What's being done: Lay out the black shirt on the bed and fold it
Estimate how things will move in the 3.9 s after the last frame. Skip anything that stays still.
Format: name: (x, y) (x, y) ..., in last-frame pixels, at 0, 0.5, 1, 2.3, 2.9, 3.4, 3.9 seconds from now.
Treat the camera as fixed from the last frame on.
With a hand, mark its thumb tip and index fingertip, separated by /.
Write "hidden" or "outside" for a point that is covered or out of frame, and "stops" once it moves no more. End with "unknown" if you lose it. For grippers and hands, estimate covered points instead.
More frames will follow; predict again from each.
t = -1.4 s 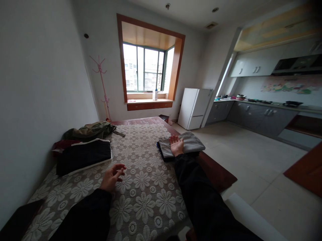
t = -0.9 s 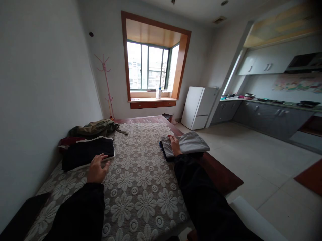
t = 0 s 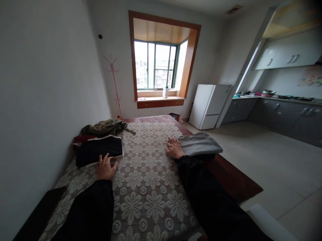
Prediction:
black shirt: (99, 149) (99, 149) (99, 149) (99, 150) (114, 157) (125, 161) (131, 163)
left hand: (115, 162)/(114, 158) (115, 163)/(114, 157) (115, 162)/(112, 155) (111, 158)/(110, 150) (124, 164)/(130, 155) (127, 163)/(129, 160) (119, 163)/(111, 158)
right hand: (166, 149)/(165, 144) (152, 155)/(151, 149) (143, 162)/(142, 159) (142, 167)/(141, 163) (142, 162)/(143, 148) (149, 153)/(143, 158) (152, 151)/(148, 148)

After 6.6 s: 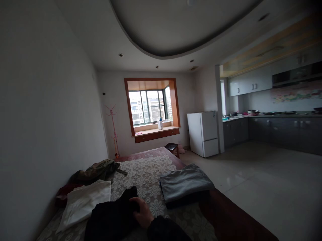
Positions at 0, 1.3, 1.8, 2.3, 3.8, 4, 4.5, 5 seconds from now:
black shirt: (113, 216) (116, 213) (122, 212) (122, 218) (115, 210) (116, 211) stops
right hand: (137, 217)/(130, 202) (134, 210)/(133, 198) (108, 235)/(116, 209) (118, 219)/(122, 212) (156, 192)/(154, 184) (153, 190)/(153, 181) (146, 199)/(144, 190) (151, 187)/(154, 187)

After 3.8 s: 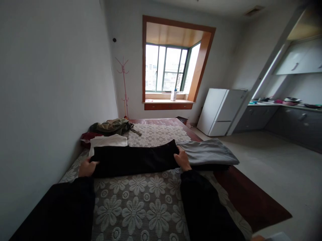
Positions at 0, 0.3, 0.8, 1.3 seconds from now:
left hand: (99, 160)/(96, 159) (101, 157)/(97, 156) (99, 160)/(98, 152) (97, 157)/(97, 153)
right hand: (176, 155)/(173, 148) (172, 153)/(172, 145) (165, 158)/(164, 151) (170, 150)/(173, 150)

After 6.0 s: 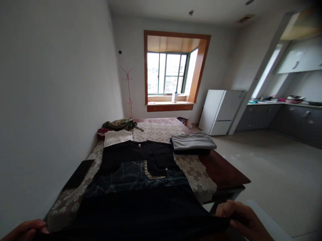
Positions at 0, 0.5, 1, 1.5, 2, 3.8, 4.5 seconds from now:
black shirt: (138, 184) (139, 187) (139, 171) (139, 162) (142, 165) (140, 164) (140, 163)
right hand: (231, 224)/(225, 223) (200, 231)/(200, 232) (184, 147)/(184, 149) (169, 139)/(169, 139) (167, 141)/(168, 141) (168, 142)/(164, 142) (168, 142)/(164, 142)

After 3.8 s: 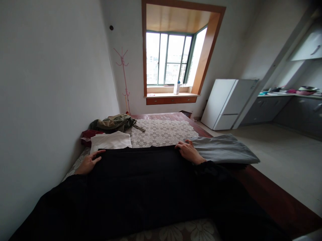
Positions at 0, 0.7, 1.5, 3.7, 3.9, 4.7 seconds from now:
black shirt: (142, 187) (142, 187) (142, 188) (144, 230) (144, 233) (147, 212)
left hand: (102, 157)/(105, 151) (102, 157)/(105, 152) (99, 164)/(97, 154) unknown
right hand: (181, 150)/(175, 149) (181, 150)/(175, 149) (188, 166)/(185, 166) outside/(257, 237) (237, 200)/(232, 196) (201, 185)/(193, 176)

